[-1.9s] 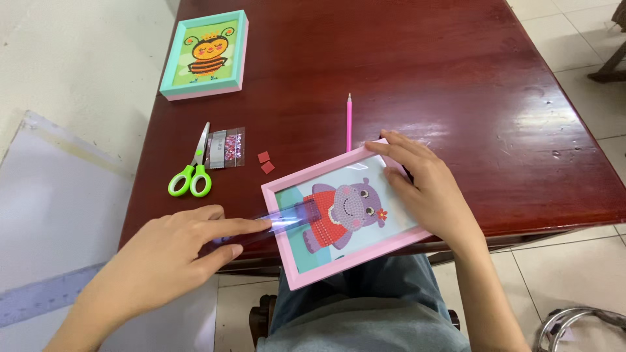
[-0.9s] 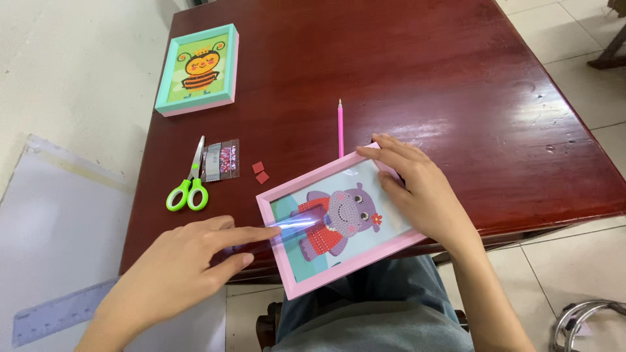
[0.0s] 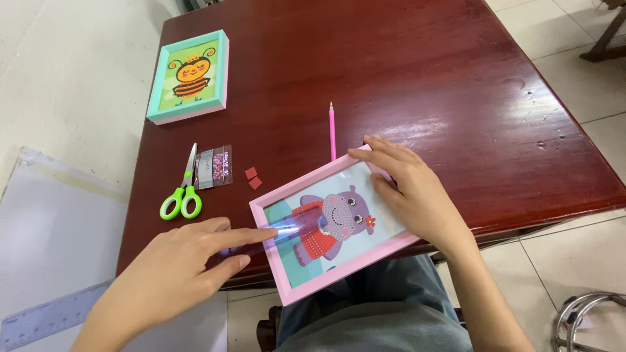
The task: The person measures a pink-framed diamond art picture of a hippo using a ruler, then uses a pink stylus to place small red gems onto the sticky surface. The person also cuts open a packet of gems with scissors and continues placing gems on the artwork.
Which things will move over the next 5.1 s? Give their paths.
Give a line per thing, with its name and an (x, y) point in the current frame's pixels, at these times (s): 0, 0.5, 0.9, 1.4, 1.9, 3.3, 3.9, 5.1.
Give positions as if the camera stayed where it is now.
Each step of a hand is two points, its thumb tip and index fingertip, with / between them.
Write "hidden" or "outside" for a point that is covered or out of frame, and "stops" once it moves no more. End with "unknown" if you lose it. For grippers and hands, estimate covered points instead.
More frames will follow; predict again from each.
translucent blue ruler: (162, 272) (164, 269) (167, 269) (175, 264) (186, 260) (202, 255) (214, 248) (231, 238)
left hand: (246, 255)/(276, 232) (247, 252)/(277, 230) (249, 251)/(277, 228) (253, 245)/(282, 222) (268, 241)/(294, 220) (275, 236)/(309, 214) (284, 230)/(319, 209) (304, 222)/(329, 201)
right hand: (381, 179)/(349, 152) (378, 165)/(367, 142) (393, 168)/(367, 143) stops

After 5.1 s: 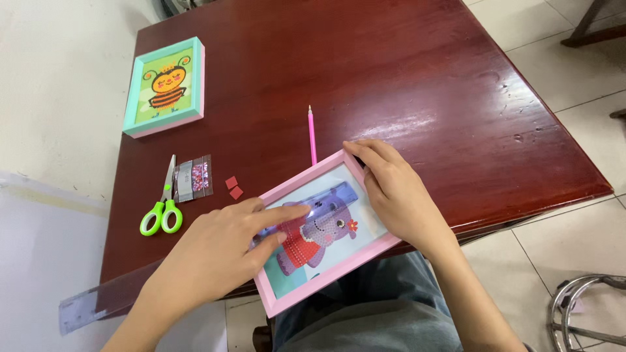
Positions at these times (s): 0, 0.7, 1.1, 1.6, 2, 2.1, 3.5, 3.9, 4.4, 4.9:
translucent blue ruler: (207, 254) (219, 248) (220, 250) (223, 266) (219, 268) (221, 267) (217, 270) (208, 277) (197, 285) (193, 288)
left hand: (282, 232)/(308, 208) (291, 228)/(315, 205) (294, 228)/(317, 204) (293, 249)/(319, 220) (286, 250)/(316, 221) (289, 247)/(316, 220) (284, 252)/(311, 224) (277, 258)/(304, 229) (271, 265)/(297, 236) (267, 266)/(296, 235)
right hand: (373, 171)/(346, 145) (370, 172)/(346, 145) (355, 165)/(345, 145) (371, 172)/(346, 147) (370, 170)/(347, 147) (370, 171)/(347, 146) (353, 165)/(344, 147) (358, 178)/(345, 146) stops

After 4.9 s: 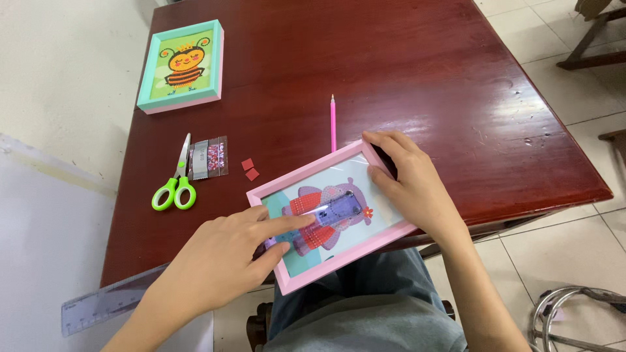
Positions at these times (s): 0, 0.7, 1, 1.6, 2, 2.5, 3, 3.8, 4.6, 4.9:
translucent blue ruler: (211, 259) (199, 266) (198, 268) (190, 272) (186, 275) (186, 275) (173, 280) (163, 284) (152, 289) (147, 292)
left hand: (285, 242)/(313, 216) (275, 247)/(302, 224) (273, 249)/(299, 226) (271, 252)/(296, 227) (268, 254)/(294, 229) (267, 254)/(293, 228) (254, 259)/(283, 233) (250, 260)/(280, 233) (240, 260)/(273, 235) (238, 263)/(273, 240)

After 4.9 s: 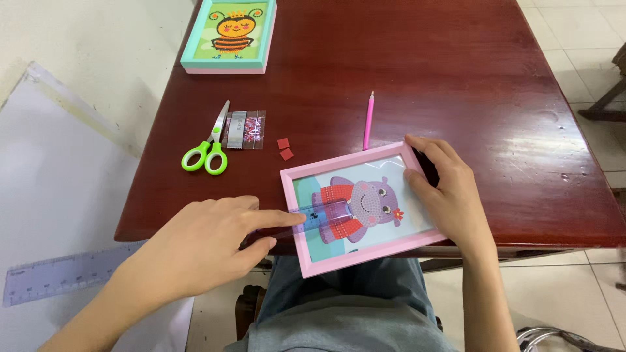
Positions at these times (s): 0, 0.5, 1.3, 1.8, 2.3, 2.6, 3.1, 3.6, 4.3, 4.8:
translucent blue ruler: (178, 246) (164, 246) (155, 248) (142, 249) (137, 245) (135, 246) (120, 237) (113, 221) (111, 211) (112, 236)
left hand: (270, 236)/(303, 221) (260, 237)/(299, 221) (256, 237)/(295, 220) (246, 240)/(282, 222) (238, 235)/(275, 222) (238, 236)/(276, 221) (225, 233)/(264, 223) (217, 225)/(258, 218) (215, 223)/(257, 220) (218, 239)/(260, 229)

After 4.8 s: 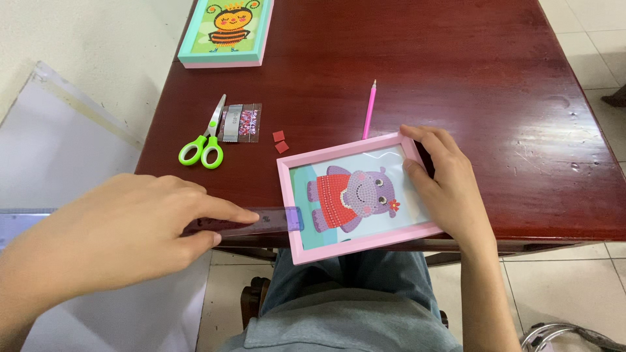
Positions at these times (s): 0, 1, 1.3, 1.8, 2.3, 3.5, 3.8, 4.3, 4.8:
translucent blue ruler: (103, 227) (115, 235) (123, 237) (130, 238) (141, 236) (156, 232) (155, 227) (154, 212) (164, 200)
left hand: (208, 231)/(253, 221) (214, 242)/(254, 229) (222, 241)/(259, 226) (227, 242)/(264, 225) (236, 239)/(277, 224) (253, 234)/(292, 221) (249, 229)/(293, 215) (252, 218)/(294, 207) (257, 211)/(298, 205)
right hand: (412, 164)/(402, 131) (413, 163)/(401, 129) (413, 162)/(400, 130) (413, 164)/(401, 131) (413, 162)/(401, 129) (414, 160)/(400, 129) (420, 162)/(398, 131) (426, 162)/(399, 134) (427, 161)/(399, 133)

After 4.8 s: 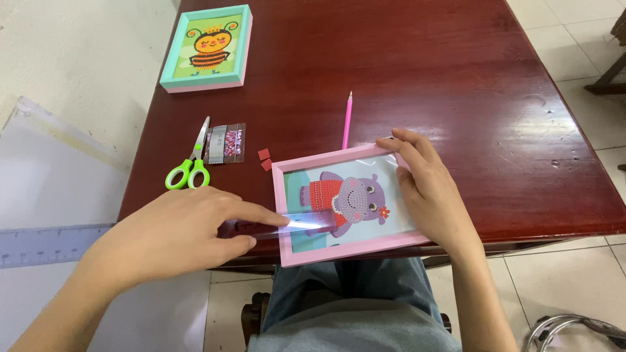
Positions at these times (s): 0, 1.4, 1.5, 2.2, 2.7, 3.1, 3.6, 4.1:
translucent blue ruler: (146, 236) (168, 231) (170, 231) (182, 230) (190, 227) (198, 226) (204, 226) (214, 223)
left hand: (241, 237)/(285, 226) (263, 234)/(304, 219) (265, 233)/(304, 220) (273, 234)/(311, 220) (285, 232)/(317, 216) (286, 227)/(322, 218) (290, 229)/(325, 220) (295, 229)/(332, 220)
right hand: (409, 171)/(379, 146) (409, 172)/(380, 148) (409, 172)/(380, 148) (409, 171)/(382, 147) (410, 169)/(381, 148) (409, 161)/(382, 146) (420, 168)/(382, 145) (428, 175)/(390, 136)

